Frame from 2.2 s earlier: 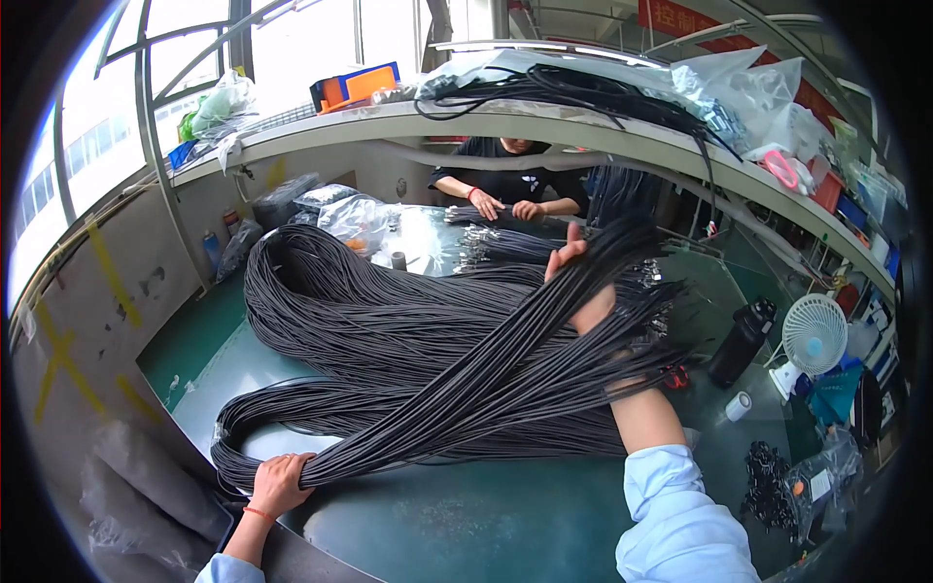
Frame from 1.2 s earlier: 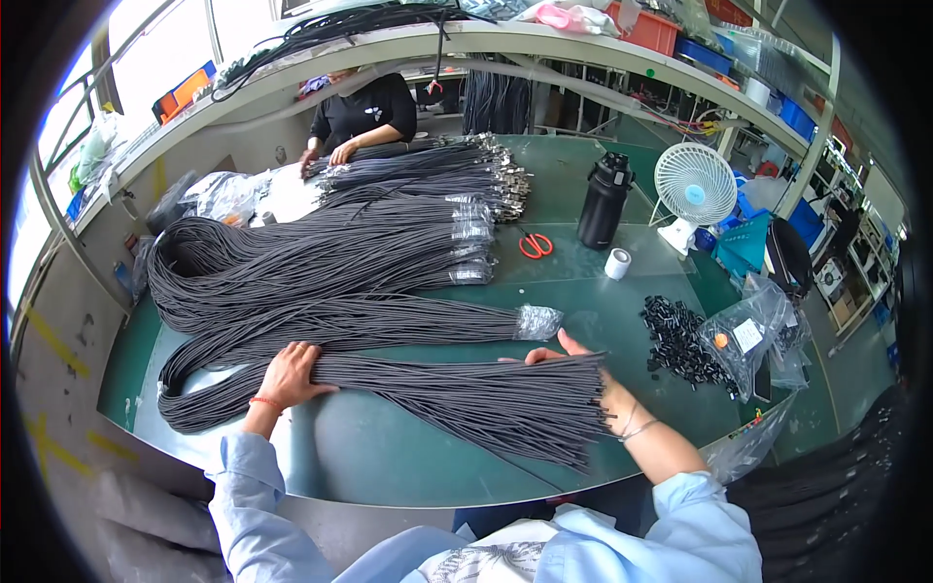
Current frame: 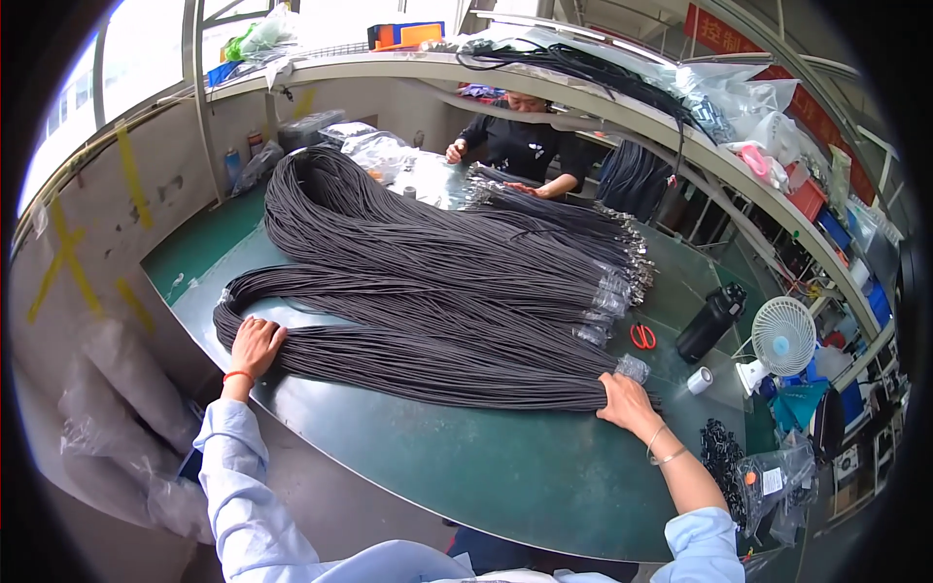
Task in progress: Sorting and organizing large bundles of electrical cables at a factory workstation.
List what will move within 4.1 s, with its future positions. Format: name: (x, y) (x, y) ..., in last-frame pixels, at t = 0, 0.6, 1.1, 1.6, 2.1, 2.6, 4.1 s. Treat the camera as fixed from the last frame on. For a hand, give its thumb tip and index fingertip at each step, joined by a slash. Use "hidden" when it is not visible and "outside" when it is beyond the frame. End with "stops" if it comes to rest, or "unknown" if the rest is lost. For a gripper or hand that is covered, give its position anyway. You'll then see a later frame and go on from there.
long folded bundle of black cables: (415, 369) (379, 382) (352, 374) (394, 369) (391, 389) (391, 401) (424, 424)
left hand: (279, 331)/(274, 329) (255, 301)/(246, 323) (263, 289)/(250, 316) (254, 281)/(247, 311) (251, 283)/(238, 310) (253, 285)/(236, 309) (245, 285)/(231, 297)
right hand: (600, 415)/(603, 384) (612, 479)/(617, 451) (600, 453)/(596, 406) (277, 383)/(283, 342) (482, 464)/(487, 427) (540, 491)/(541, 451) (585, 515)/(593, 484)

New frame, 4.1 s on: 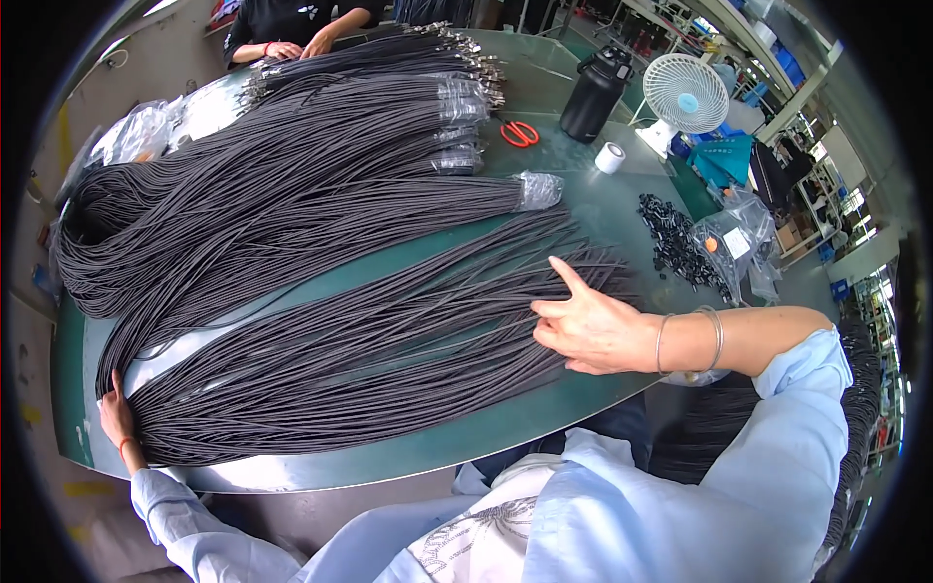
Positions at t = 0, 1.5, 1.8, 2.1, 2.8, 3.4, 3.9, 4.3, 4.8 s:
long folded bundle of black cables: (343, 372) (450, 374) (378, 380) (386, 379) (398, 338) (408, 355) (440, 346) (392, 416) (357, 394)
left hand: (114, 378)/(118, 398) (434, 314)/(439, 264) (193, 444)/(175, 403) (269, 398)/(254, 344) (536, 307)/(538, 261) (549, 292)/(536, 269) (574, 255)/(555, 229) (389, 342)/(377, 277) (198, 431)/(179, 387)
right hand: (574, 365)/(562, 329) (562, 396)/(543, 340) (583, 383)/(575, 325) (581, 387)/(572, 338) (507, 420)/(484, 373) (563, 374)/(541, 335) (570, 366)/(556, 338) (585, 366)/(575, 333) (585, 363)/(574, 332)

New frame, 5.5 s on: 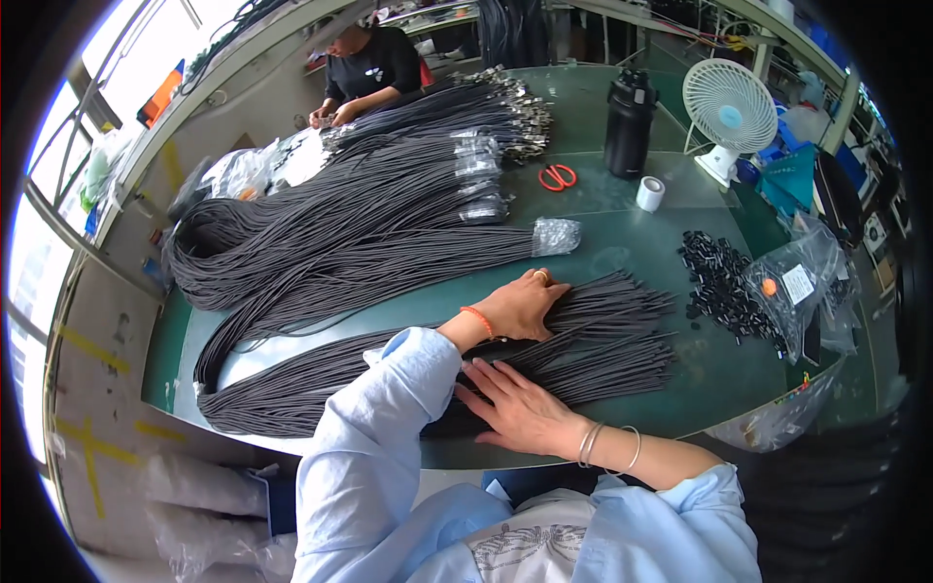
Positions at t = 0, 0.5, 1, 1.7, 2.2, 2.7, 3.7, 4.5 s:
long folded bundle of black cables: (372, 350) (374, 352) (367, 347) (402, 311) (475, 283) stops
smaller bunch of black cables: hidden hidden (490, 397) (523, 392) (498, 388) (539, 353) (569, 334) (574, 337)
pile of small black plastic sleeves: (722, 284) (722, 284) (722, 284) (722, 284) (722, 284) (722, 284) (716, 284) (711, 303)
left hand: (545, 340)/(571, 286) (556, 313)/(550, 286) (558, 308)/(548, 286) (551, 279)/(535, 231) (583, 379)/(591, 335) (634, 326)/(613, 322) (633, 314)/(619, 317) (634, 314)/(620, 322)
right hand: (479, 436)/(464, 386) (527, 429)/(522, 361) (546, 412)/(548, 353) (607, 398)/(614, 342) (702, 362)/(712, 332) (733, 347)/(740, 327) (737, 295)/(735, 280) (674, 286)/(676, 277)

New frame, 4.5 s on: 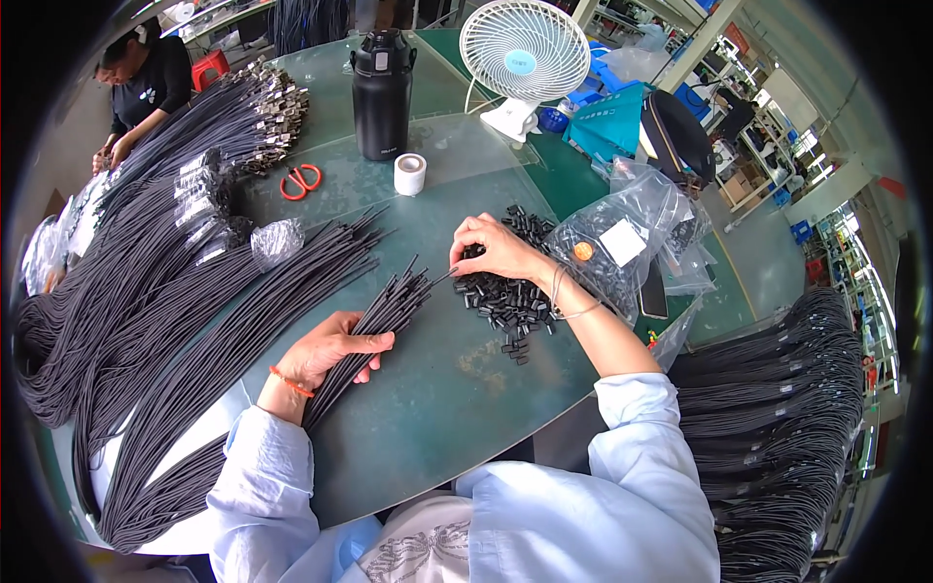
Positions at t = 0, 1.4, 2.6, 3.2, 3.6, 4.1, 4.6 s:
smaller bunch of black cables: (332, 382) (335, 409) (346, 408) stops
left hand: (394, 337)/(385, 345) (405, 376)/(408, 365) (414, 371)/(410, 366) (414, 375)/(411, 368) (416, 382)/(417, 370) (415, 371)/(413, 363) (417, 378)/(418, 362)
right hand: (455, 275)/(457, 263) (487, 356)/(491, 347) (415, 421)/(416, 416) (497, 335)/(497, 323) (447, 372)/(443, 357) (478, 342)/(482, 340) (461, 350)/(463, 343)

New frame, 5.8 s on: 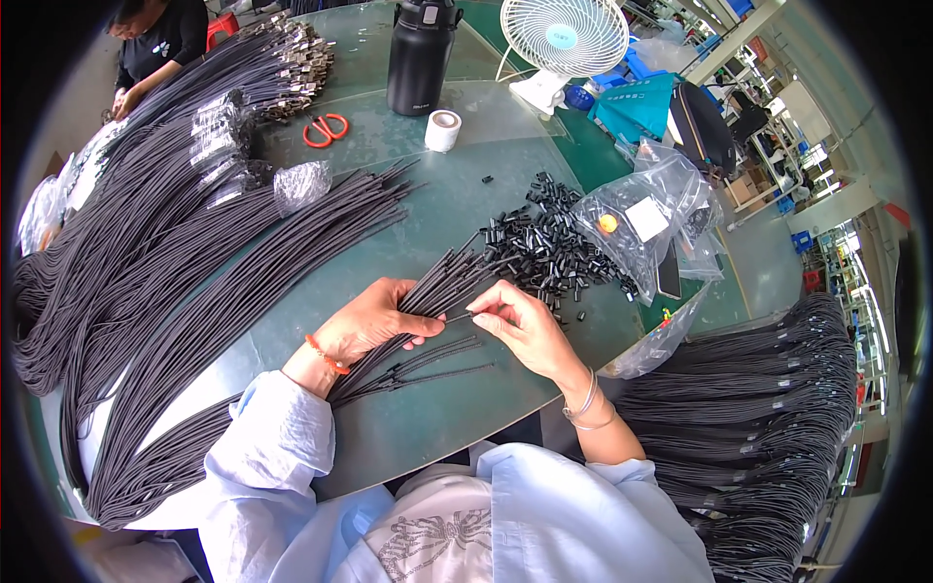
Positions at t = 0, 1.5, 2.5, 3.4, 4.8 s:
left hand: (444, 329)/(443, 320) (443, 321)/(438, 316) (444, 328)/(442, 322) (444, 314)/(445, 312) (448, 310)/(448, 305)
right hand: (476, 330)/(473, 312) (444, 366)/(430, 353) (514, 311)/(512, 299) (505, 291)/(509, 285) (429, 368)/(426, 361)

